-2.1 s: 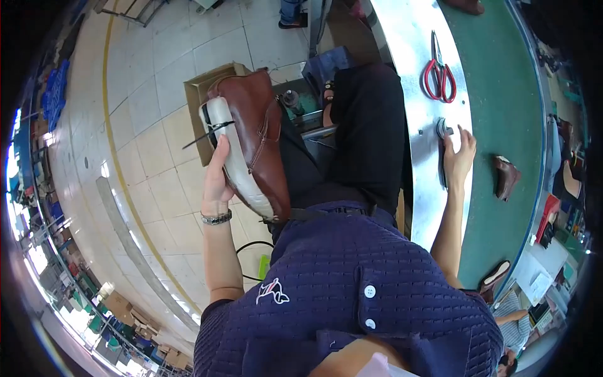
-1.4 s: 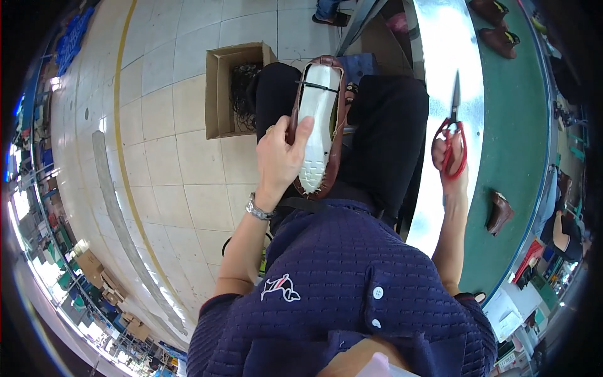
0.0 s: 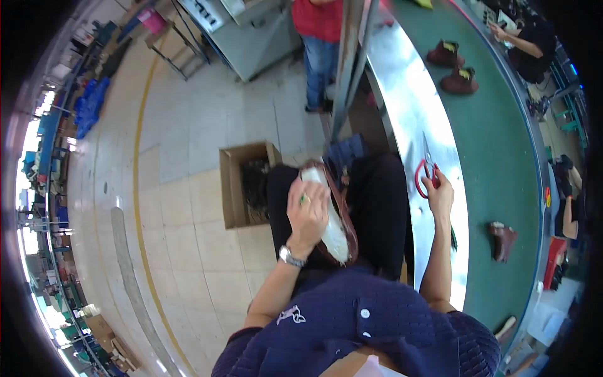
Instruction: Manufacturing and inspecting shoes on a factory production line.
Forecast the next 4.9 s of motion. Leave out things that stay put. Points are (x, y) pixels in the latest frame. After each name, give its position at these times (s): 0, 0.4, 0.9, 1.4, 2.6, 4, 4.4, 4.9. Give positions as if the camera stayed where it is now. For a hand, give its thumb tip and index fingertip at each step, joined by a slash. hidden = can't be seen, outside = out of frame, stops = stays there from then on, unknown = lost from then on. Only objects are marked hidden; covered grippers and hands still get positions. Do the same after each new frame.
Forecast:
brown leather ankle boot with white insole: (332, 215) (327, 218) (324, 218) (298, 222) (358, 152) (352, 159) (356, 159) (349, 162)
red-handled scissors: (428, 168) (431, 161) (433, 159) (434, 153) stops
lasting pliers with dark green handles: (452, 236) (452, 236) (452, 236) (432, 226) (454, 192) (379, 121) (382, 136) (361, 132)
left hand: (326, 194)/(323, 189) (243, 194)/(239, 189) (347, 220)/(302, 193) (292, 206)/(290, 217) (354, 124)/(344, 122) (365, 177)/(362, 150) stops
right hand: (424, 179)/(435, 172) (423, 175)/(434, 164) (437, 176)/(449, 168) (439, 190)/(450, 186) (423, 199)/(419, 192) (393, 156)/(389, 128) (395, 156)/(393, 129) (385, 157)/(385, 125)

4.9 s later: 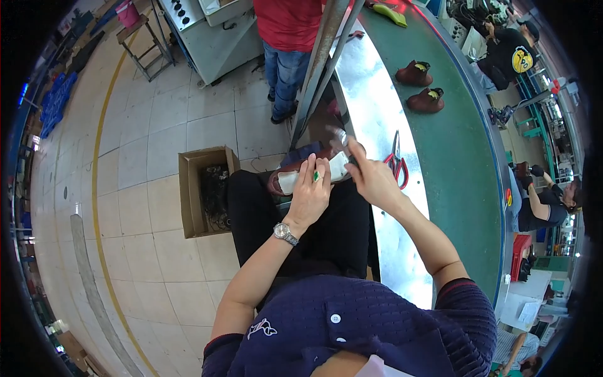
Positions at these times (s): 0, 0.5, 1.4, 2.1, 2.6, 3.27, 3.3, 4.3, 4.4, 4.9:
brown leather ankle boot with white insole: (316, 172) (321, 168) (317, 166) (312, 177) (275, 217) (287, 219) stops
lasting pliers with dark green handles: (346, 146) (338, 158) (314, 163) (322, 161) (320, 212) (308, 227) (308, 226) (277, 187) (281, 190) (277, 199)
left hand: (329, 184)/(325, 160) (316, 187)/(310, 153) (298, 192)/(290, 162) (295, 198)/(286, 162) (258, 217)/(257, 213) (270, 213)/(278, 195) (270, 207)/(279, 191) (284, 205)/(280, 184) (284, 208)/(280, 189) (271, 219)/(278, 203)
right hand: (349, 167)/(350, 136) (346, 175)/(341, 146) (323, 185)/(315, 149) (330, 182)/(323, 152) (326, 232)/(314, 201) (320, 242)/(294, 218) (321, 242)/(295, 218) (292, 199)/(263, 177) (300, 202)/(270, 182) (292, 213)/(263, 186)

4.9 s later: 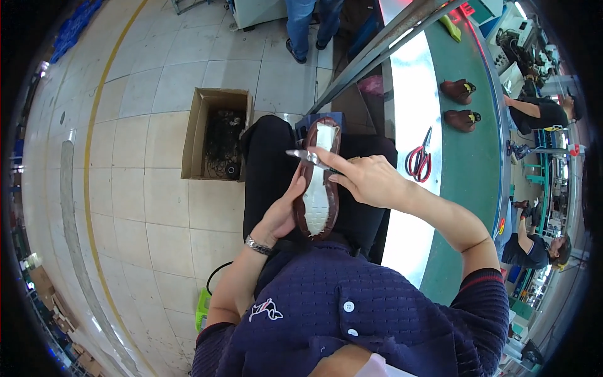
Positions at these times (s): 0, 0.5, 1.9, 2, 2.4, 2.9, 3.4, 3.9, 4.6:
brown leather ankle boot with white insole: (318, 181) (315, 181) (310, 182) (316, 171) (313, 206) (313, 214) (313, 206) (317, 229) (325, 167)
lasting pliers with dark green handles: (314, 159) (307, 179) (400, 186) (397, 201) (360, 234) (355, 234) (350, 232) (401, 227) (407, 230)
left hand: (303, 178)/(309, 163) (304, 197)/(300, 171) (332, 189)/(317, 147) (333, 209)/(314, 138) (318, 219)/(321, 165) (333, 183)/(328, 186) (327, 175)/(331, 175) (337, 161)/(357, 196) (367, 117)/(393, 141)
right hand: (333, 178)/(314, 141) (337, 194)/(306, 168) (399, 182)/(385, 182) (388, 206)/(385, 198) (354, 224)/(347, 240) (350, 234)/(358, 247) (345, 233)/(345, 242) (397, 234)/(402, 225) (364, 233)/(369, 209)

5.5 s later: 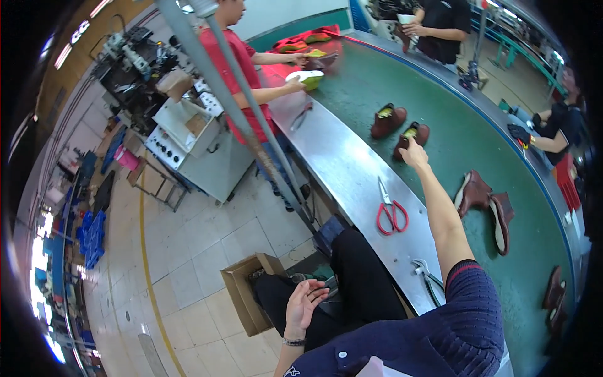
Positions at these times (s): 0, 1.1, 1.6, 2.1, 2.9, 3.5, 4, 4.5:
brown leather ankle boot with white insole: (412, 140) (328, 287) (333, 290) (352, 301) (319, 299) (376, 240) (397, 230) (410, 226)
left hand: (304, 284)/(315, 282) (343, 314)/(316, 268) (350, 317)/(315, 282) (360, 301)/(344, 286) (303, 287)/(325, 276) (363, 219)/(387, 213) (391, 267)/(392, 219) (407, 263)/(407, 223)
right hand: (400, 150)/(410, 135) (315, 250)/(331, 259) (336, 304)/(339, 285) (365, 309)/(366, 303) (333, 331)/(321, 291) (378, 280)/(390, 247) (394, 269)/(408, 234) (417, 236)/(425, 213)

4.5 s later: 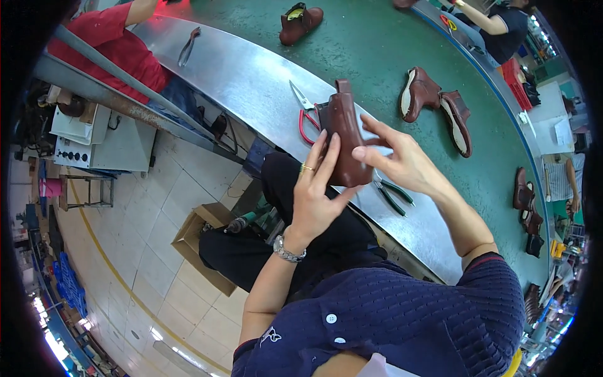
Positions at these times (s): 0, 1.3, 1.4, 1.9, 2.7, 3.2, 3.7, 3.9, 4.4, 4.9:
brown leather ankle boot with white insole: (346, 139) (321, 139) (321, 136) (315, 134) (334, 149) (323, 137) (316, 124) (314, 125) (319, 140) (314, 118)
lasting pliers with dark green handles: (387, 189) (387, 189) (387, 189) (373, 181) (381, 173) (366, 162) (361, 163) (357, 163) (367, 168) (363, 146)
left hand: (354, 185)/(341, 137) (305, 128)/(321, 109) (305, 122)/(313, 100) (312, 98)/(316, 101) (344, 118)/(330, 123) (324, 99)/(318, 113) (312, 82)/(315, 99) (306, 85)/(308, 104) (311, 101)/(313, 121) (295, 110)/(292, 92)
right hand: (359, 151)/(362, 118) (330, 192)/(333, 129) (332, 185)/(336, 128) (370, 193)/(377, 170) (366, 175)/(398, 199) (352, 172)/(375, 193) (348, 170)/(363, 191) (346, 174)/(350, 178) (353, 160)/(384, 194) (350, 138)/(357, 169)

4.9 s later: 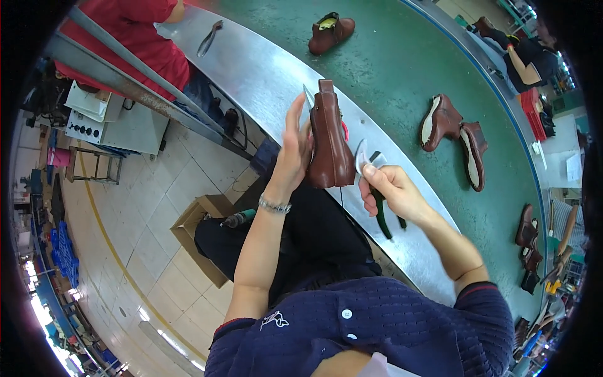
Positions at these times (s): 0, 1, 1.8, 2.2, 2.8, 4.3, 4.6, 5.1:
brown leather ankle boot with white insole: (329, 139) (238, 266) (233, 249) (230, 249) (232, 249) (245, 247) stops
lasting pliers with dark green handles: (375, 179) (365, 217) (212, 237) (215, 234) (210, 236) (348, 184) (288, 227) (288, 227)
left hand: (311, 131)/(310, 106) (224, 264)/(231, 254) (210, 228)/(207, 221) (210, 231)/(207, 225) (216, 238)/(209, 227) (203, 221)/(208, 206) stops
right hand: (364, 168)/(366, 199) (364, 223)/(356, 209) (230, 239)/(230, 218) (237, 245)/(229, 220) (245, 243)/(222, 217) (358, 191)/(351, 165) (260, 206)/(257, 191) (219, 214)/(218, 207)

